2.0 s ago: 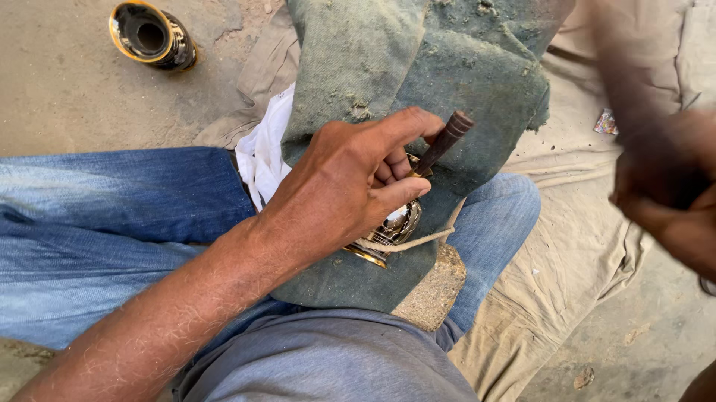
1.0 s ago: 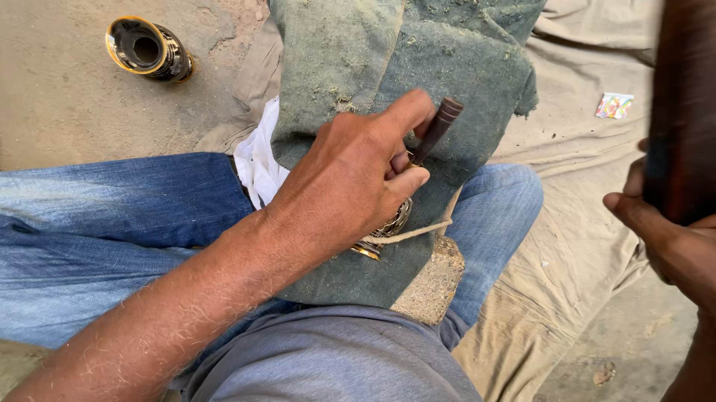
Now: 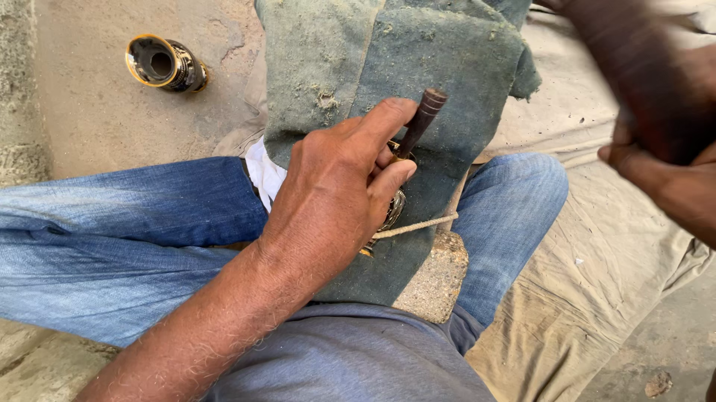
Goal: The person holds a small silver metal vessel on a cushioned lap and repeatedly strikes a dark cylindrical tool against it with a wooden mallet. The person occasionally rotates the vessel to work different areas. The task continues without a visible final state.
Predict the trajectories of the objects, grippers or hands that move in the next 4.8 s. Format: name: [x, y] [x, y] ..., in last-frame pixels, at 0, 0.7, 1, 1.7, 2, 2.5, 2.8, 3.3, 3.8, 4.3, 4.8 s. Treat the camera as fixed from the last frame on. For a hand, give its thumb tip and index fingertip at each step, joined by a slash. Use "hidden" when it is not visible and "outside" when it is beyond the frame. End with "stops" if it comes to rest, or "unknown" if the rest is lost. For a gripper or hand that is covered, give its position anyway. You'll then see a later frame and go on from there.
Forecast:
dark metal chisel: [420, 122] [424, 128] [426, 125] [423, 127] [423, 128] [422, 131] [420, 132] [427, 140] [432, 150] [437, 152] [438, 156]
wooden mallet stick: [640, 69] [597, 82] [681, 77] [637, 86] [573, 122] [689, 101] [697, 126] [653, 120] [578, 162] [644, 154] [672, 207]
left hand: [412, 169]/[412, 113] [411, 175]/[419, 124] [413, 172]/[423, 115] [411, 175]/[418, 116] [408, 175]/[413, 129] [407, 178]/[412, 128] [406, 178]/[415, 123] [405, 185]/[422, 126] [404, 190]/[429, 137] [406, 185]/[441, 138] [401, 191]/[443, 143]
right hand: [606, 152]/[617, 114] [598, 170]/[613, 120] [607, 163]/[624, 145] [603, 180]/[622, 137] [606, 179]/[610, 142] [598, 181]/[612, 167] [621, 194]/[654, 146] [605, 221]/[627, 184] [575, 234]/[600, 199] [560, 244]/[593, 231] [553, 244]/[587, 228]

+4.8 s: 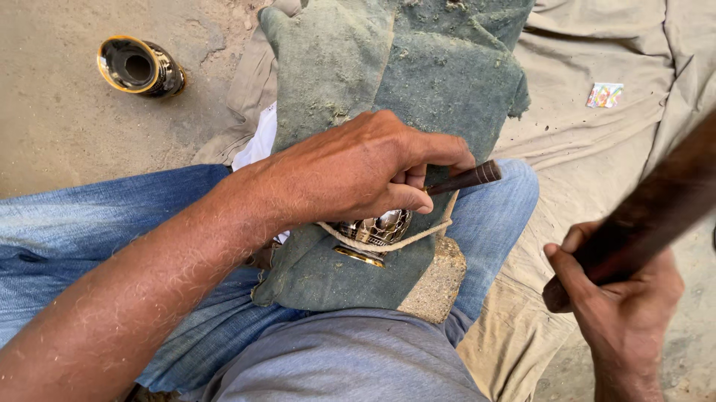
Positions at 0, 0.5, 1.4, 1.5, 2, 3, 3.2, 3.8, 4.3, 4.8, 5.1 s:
dark metal chisel: [464, 179] [463, 186] [427, 123] [455, 145] [495, 171] [493, 171] [492, 170] [496, 172] [492, 172] [502, 183] [324, 132]
wooden mallet stick: [649, 218] [645, 217] [524, 249] [541, 243] [590, 189] [559, 181] [582, 182] [591, 183] [542, 192] [562, 197] [541, 254]
left hand: [430, 211]/[469, 167] [423, 217]/[466, 176] [425, 170]/[435, 125] [440, 192]/[454, 146] [464, 191]/[489, 160] [466, 197]/[489, 162] [461, 194]/[489, 161] [467, 194]/[497, 163] [463, 197]/[489, 163] [484, 210]/[525, 164] [327, 196]/[326, 139]
right hand: [549, 250]/[579, 235] [545, 261]/[575, 244] [481, 274]/[495, 261] [495, 271]/[512, 255] [526, 245]/[551, 207] [533, 246]/[545, 197] [538, 241]/[554, 196] [548, 243]/[554, 208] [545, 240]/[557, 201] [551, 253]/[576, 214] [502, 272]/[516, 257]

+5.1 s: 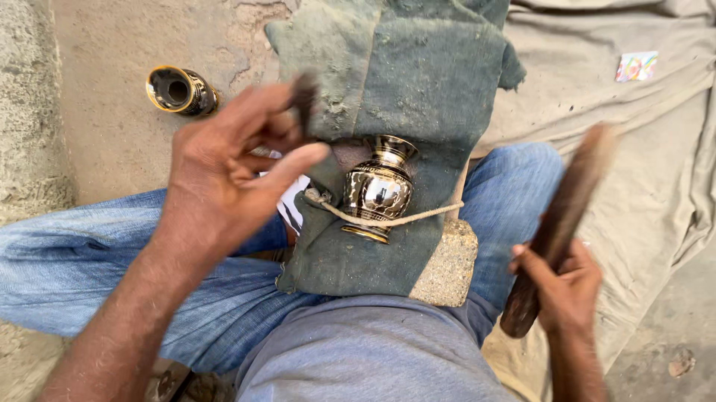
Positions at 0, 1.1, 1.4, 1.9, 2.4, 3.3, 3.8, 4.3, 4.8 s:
dark metal chisel: [303, 106] [353, 125] [346, 123] [348, 119] [351, 120] [356, 121] [359, 123] [357, 124] [351, 127]
wooden mallet stick: [558, 229] [614, 187] [661, 56] [515, 33] [550, 26] [615, 7] [561, 46] outside [566, 72]
left hand: [313, 165]/[305, 112] [358, 166]/[350, 125] [354, 165]/[339, 111] [354, 159]/[339, 111] [356, 164]/[343, 113] [363, 165]/[350, 123] [362, 170]/[351, 120] [361, 169]/[350, 120] [357, 170]/[343, 119]
right hand: [518, 250]/[533, 235] [515, 233]/[557, 178] [587, 163]/[624, 122] [594, 79]/[581, 9] [609, 111]/[608, 53] [610, 111]/[621, 69] [620, 114]/[633, 80] [603, 88]/[617, 58] [603, 98]/[622, 75]

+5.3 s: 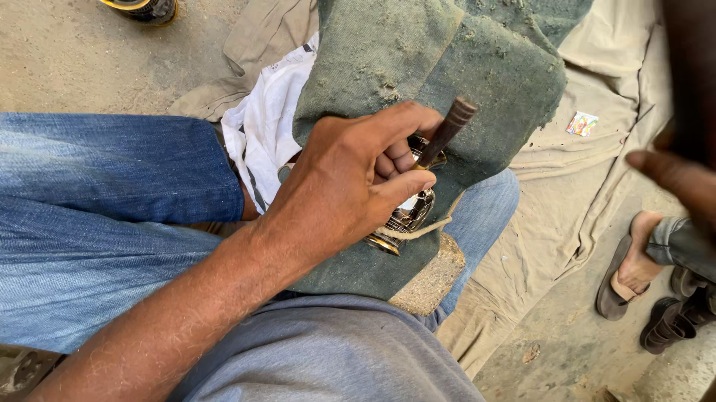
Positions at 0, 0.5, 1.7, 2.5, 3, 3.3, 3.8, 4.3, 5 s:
dark metal chisel: [446, 132] [446, 133] [462, 127] [471, 130] [473, 130] [472, 131] [472, 131] [487, 146] [489, 154]
wooden mallet stick: [694, 100] [714, 122] [699, 281] [712, 120] [701, 123] [703, 214] [707, 135] [680, 159] [702, 180]
left hand: [427, 184]/[437, 129] [427, 182]/[438, 125] [441, 179]/[455, 129] [440, 174]/[472, 126] [440, 171]/[471, 128] [436, 171]/[469, 127] [440, 176]/[473, 129] [449, 186]/[479, 138] [450, 192]/[495, 144]
right hand: [621, 188]/[616, 138] [631, 193]/[645, 177] outside [617, 206]/[657, 155] [617, 216]/[653, 172] [639, 197]/[667, 193] [614, 224]/[651, 196] [608, 237]/[656, 167] [595, 252]/[629, 226]

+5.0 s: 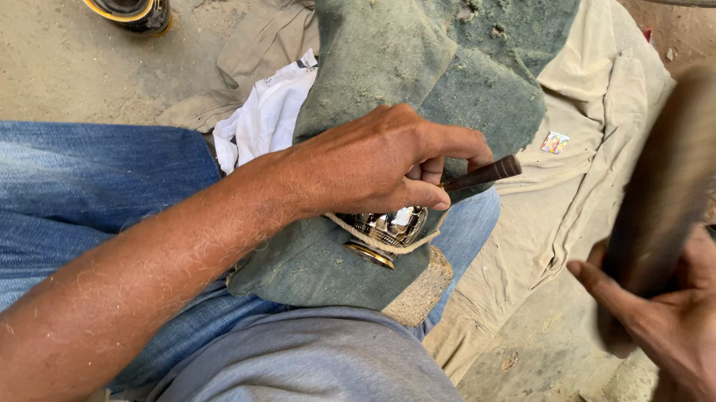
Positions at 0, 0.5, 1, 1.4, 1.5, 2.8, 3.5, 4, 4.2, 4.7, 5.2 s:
dark metal chisel: [482, 176] [480, 185] [433, 125] [472, 144] [483, 158] [482, 180] [458, 133] [468, 143] [469, 143] [471, 150] [442, 155]
wooden mallet stick: [662, 201] [583, 223] [524, 253] [619, 215] [618, 210] [581, 227] [614, 166] [654, 143] [654, 145] [643, 227] [628, 270]
left hand: [446, 210]/[487, 167] [452, 213]/[504, 171] [413, 167]/[430, 132] [443, 185]/[468, 146] [445, 192]/[476, 155] [436, 209]/[478, 180] [440, 177]/[445, 136] [435, 185]/[462, 144] [438, 186]/[466, 139] [435, 188]/[466, 147] [424, 202]/[435, 162]
right hand: [572, 265]/[601, 242] [572, 261]/[599, 237] [497, 267]/[512, 241] [533, 267]/[564, 232] [526, 257]/[551, 235] [532, 262]/[558, 237] [570, 236]/[593, 218] [580, 225]/[600, 184] [575, 232]/[592, 189] [595, 214]/[639, 186] [635, 251]/[664, 216]

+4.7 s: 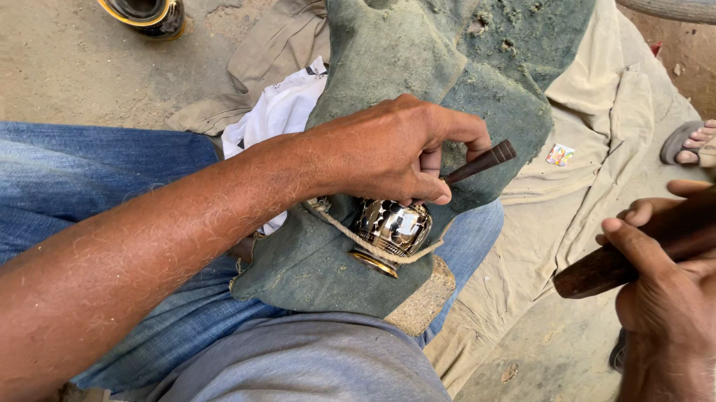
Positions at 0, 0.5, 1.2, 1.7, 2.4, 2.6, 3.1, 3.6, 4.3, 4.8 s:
dark metal chisel: [479, 164] [450, 169] [478, 213] [473, 211] [476, 206] [477, 205] [442, 153] [371, 225] [421, 173] [427, 182]
wooden mallet stick: [649, 246] [633, 288] [640, 218] [624, 261] [679, 225] [683, 244] [572, 230] [512, 241] [645, 305] [623, 149]
left hand: [441, 201]/[474, 161] [431, 214]/[443, 176] [438, 239]/[474, 204] [438, 241]/[471, 203] [438, 239]/[478, 196] [441, 239]/[483, 195] [426, 209]/[445, 155] [372, 263]/[385, 218] [418, 222]/[427, 169] [411, 225]/[430, 159]
right hand: [601, 231]/[645, 204] [641, 270]/[670, 235] [589, 293]/[617, 284] [587, 295]/[633, 246] [586, 288]/[625, 247] [587, 303]/[612, 246] [505, 284]/[524, 253] [444, 296]/[458, 240] [578, 315]/[645, 264] [628, 223]/[643, 213]

